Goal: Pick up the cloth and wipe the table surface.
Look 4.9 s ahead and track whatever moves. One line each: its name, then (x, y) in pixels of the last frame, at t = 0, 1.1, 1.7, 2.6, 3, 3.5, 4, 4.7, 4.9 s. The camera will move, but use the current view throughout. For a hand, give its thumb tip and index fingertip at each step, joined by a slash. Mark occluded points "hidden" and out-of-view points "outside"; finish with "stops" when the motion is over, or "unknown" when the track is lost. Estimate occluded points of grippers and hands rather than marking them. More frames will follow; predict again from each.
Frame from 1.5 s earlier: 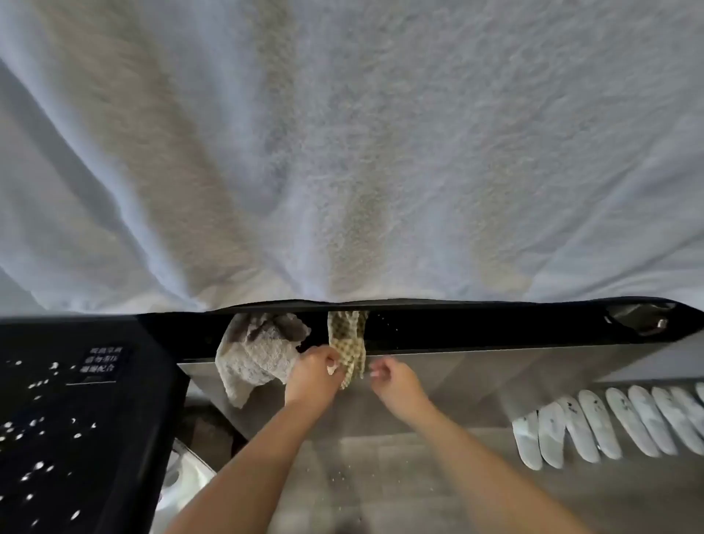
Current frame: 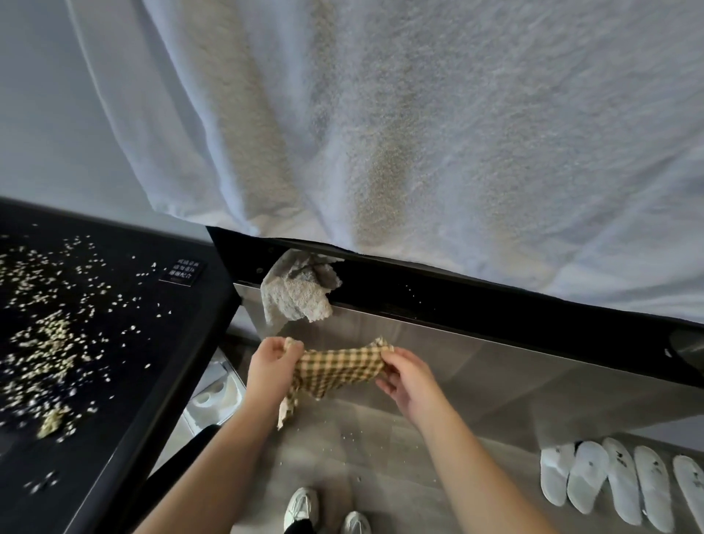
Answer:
yellow checkered cloth: (333, 367) (219, 389) (193, 399) (86, 330) (82, 307) (132, 283) (143, 268) (216, 252) (195, 283)
left hand: (300, 341)/(297, 344) (161, 357)/(161, 364) (187, 370)/(193, 379) (84, 310)/(96, 283) (78, 286)/(81, 274) (123, 272)/(129, 270) (126, 268)/(124, 260) (131, 277)/(144, 253) (120, 293)/(139, 251)
right hand: (379, 356)/(378, 352) (298, 387)/(297, 392) (200, 373)/(196, 372) (88, 321)/(113, 321) (80, 303)/(100, 304) (140, 280)/(145, 278) (138, 265)/(151, 267) (220, 255)/(223, 246) (195, 292)/(199, 278)

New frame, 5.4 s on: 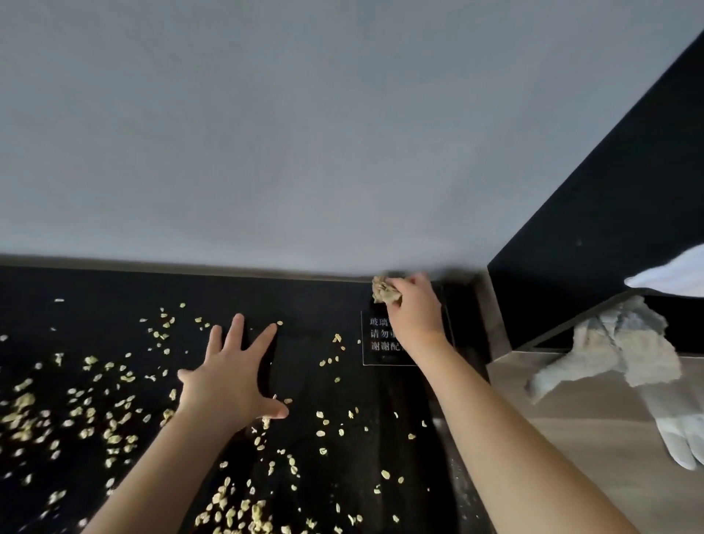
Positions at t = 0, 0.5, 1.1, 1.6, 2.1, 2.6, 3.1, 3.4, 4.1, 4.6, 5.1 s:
yellow checkered cloth: (386, 291) (340, 398) (345, 431) (380, 448) (395, 402) (442, 444) (445, 462) (395, 515) (333, 490) (421, 454) (487, 505)
oat flakes: (244, 509) (248, 513) (255, 531) outside outside outside outside outside outside outside outside
left hand: (288, 408)/(272, 316) (288, 408)/(273, 317) (290, 404)/(272, 344) (308, 473)/(320, 360) (330, 516)/(322, 396) outside/(325, 442) outside/(317, 492) outside/(309, 471) outside/(252, 436) outside/(303, 490) outside/(273, 512)
right hand: (392, 295)/(388, 278) (346, 400)/(322, 380) (355, 424)/(326, 413) (388, 460)/(361, 439) (402, 409)/(384, 388) (452, 462)/(431, 428) (452, 482)/(439, 441) (400, 523)/(383, 481) (342, 494)/(314, 486) (430, 472)/(414, 434) (496, 525)/(477, 481)

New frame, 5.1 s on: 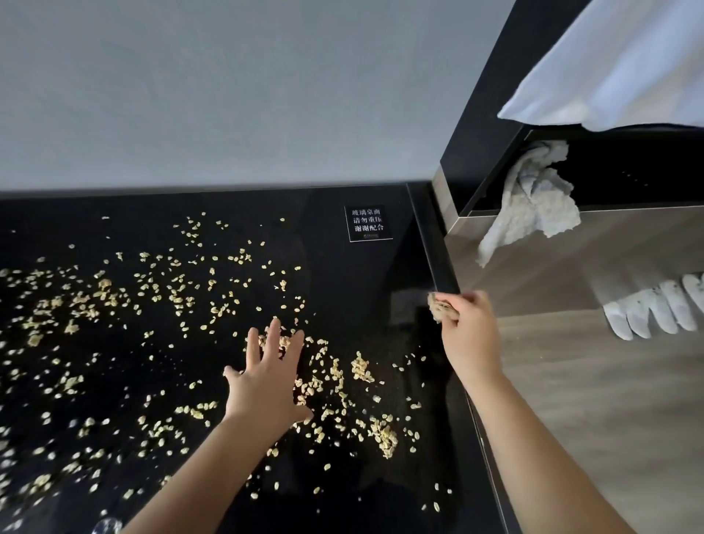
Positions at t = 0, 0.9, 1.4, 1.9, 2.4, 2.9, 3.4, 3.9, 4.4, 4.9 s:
yellow checkered cloth: (442, 308) (419, 366) (461, 374) (347, 417) (493, 461) (325, 454) (405, 522) (322, 529) (457, 514) (421, 440)
oat flakes: (336, 391) (319, 386) (314, 386) (298, 380) (304, 383) (296, 392) (296, 396) (289, 421) (300, 395) (298, 398)
left hand: (313, 411)/(299, 327) (305, 462)/(282, 374) (314, 507)/(287, 402) (309, 522)/(265, 423) outside/(234, 443) outside/(209, 454) outside/(208, 460) outside/(201, 464) outside/(236, 472) (247, 533)/(217, 439)
right hand: (448, 318)/(435, 296) (424, 383)/(415, 350) (473, 390)/(458, 359) (356, 425)/(348, 390) (504, 481)/(495, 441) (331, 466)/(333, 429) outside/(414, 495) outside/(332, 499) outside/(464, 494) (422, 455)/(431, 420)

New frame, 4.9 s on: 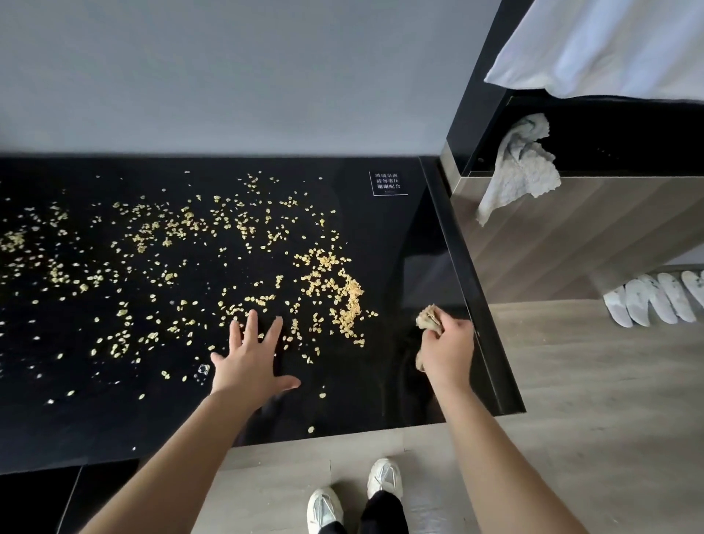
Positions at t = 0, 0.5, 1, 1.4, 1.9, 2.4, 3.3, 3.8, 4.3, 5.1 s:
yellow checkered cloth: (429, 323) (320, 318) (313, 280) (391, 240) (335, 246) (301, 242) (358, 173) (324, 175) (279, 186) (319, 172)
oat flakes: (336, 292) (319, 294) (305, 317) (301, 313) (300, 312) (298, 316) (301, 293) (299, 277) stops
left hand: (299, 379)/(277, 313) (288, 348)/(268, 289) (287, 335)/(270, 276) (289, 304)/(277, 252) (277, 283)/(269, 234) (281, 275)/(270, 224) (286, 234)/(265, 195) (280, 232)/(266, 190) (278, 231)/(265, 188) (309, 174)/(314, 189)
right hand: (430, 330)/(436, 310) (323, 317)/(322, 299) (317, 278)/(315, 271) (395, 243)/(390, 231) (340, 242)/(330, 231) (306, 241)/(297, 226) (363, 175)/(360, 163) (330, 177)/(318, 169) (284, 185)/(278, 180) (328, 177)/(328, 166)

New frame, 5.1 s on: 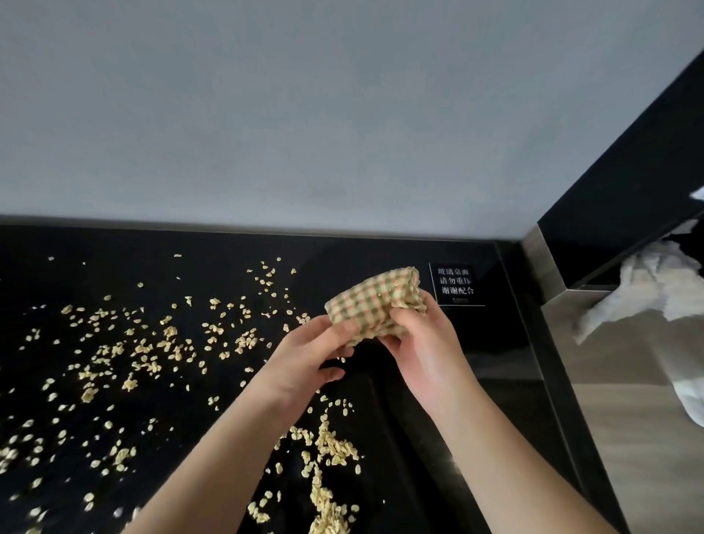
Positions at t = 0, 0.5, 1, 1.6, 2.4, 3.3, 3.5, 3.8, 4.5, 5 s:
yellow checkered cloth: (374, 303) (310, 251) (343, 241) (303, 299) (406, 257) (313, 299) (332, 357) (346, 461) (339, 448) (218, 233)
oat flakes: (327, 468) (327, 468) (323, 385) (318, 443) (261, 340) (327, 473) (327, 485) outside (328, 523) (240, 347)
left hand: (364, 325)/(363, 327) (305, 232)/(307, 229) (325, 256)/(336, 232) (282, 322)/(300, 299) (378, 273)/(401, 260) (293, 313)/(314, 296) (306, 374)/(333, 354) (317, 469)/(354, 460) (309, 435)/(341, 429) (202, 238)/(210, 221)
right hand: (386, 307)/(386, 287) (399, 278)/(395, 258) (389, 271)/(385, 250) (395, 279)/(381, 268) (439, 277)/(434, 258) (405, 331)/(396, 305) (403, 335)/(397, 306) (393, 344)/(386, 314) (389, 346)/(381, 314) (336, 289)/(338, 266)

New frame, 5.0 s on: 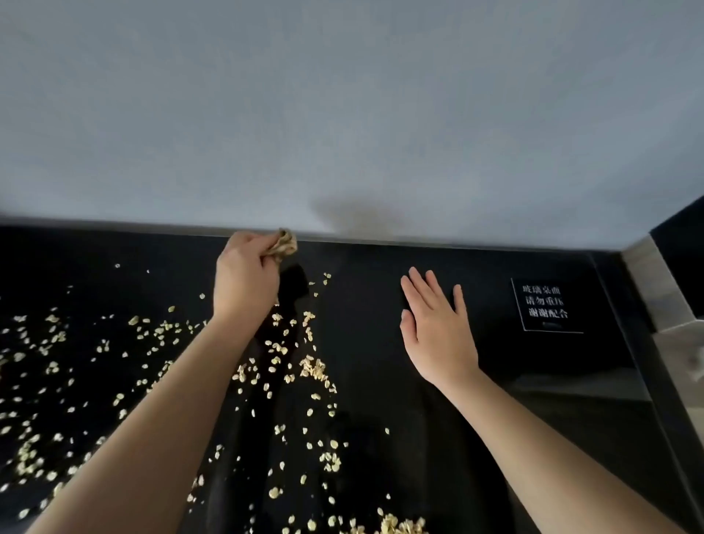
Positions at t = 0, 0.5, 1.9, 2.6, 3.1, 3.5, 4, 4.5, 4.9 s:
yellow checkered cloth: (282, 244) (360, 266) (337, 333) (402, 426) (404, 512) outside outside (402, 527) outside
oat flakes: (313, 380) (312, 374) outside outside outside outside outside outside outside
left hand: (266, 250)/(273, 230) (334, 273)/(360, 263) (315, 342)/(335, 320) (366, 431)/(403, 411) (381, 509)/(382, 474) outside/(400, 489) outside outside outside
right hand: (408, 308)/(406, 279) (408, 309)/(406, 280) (441, 374)/(438, 336) (496, 489)/(470, 440) (503, 513)/(503, 445) outside outside outside/(407, 517) outside

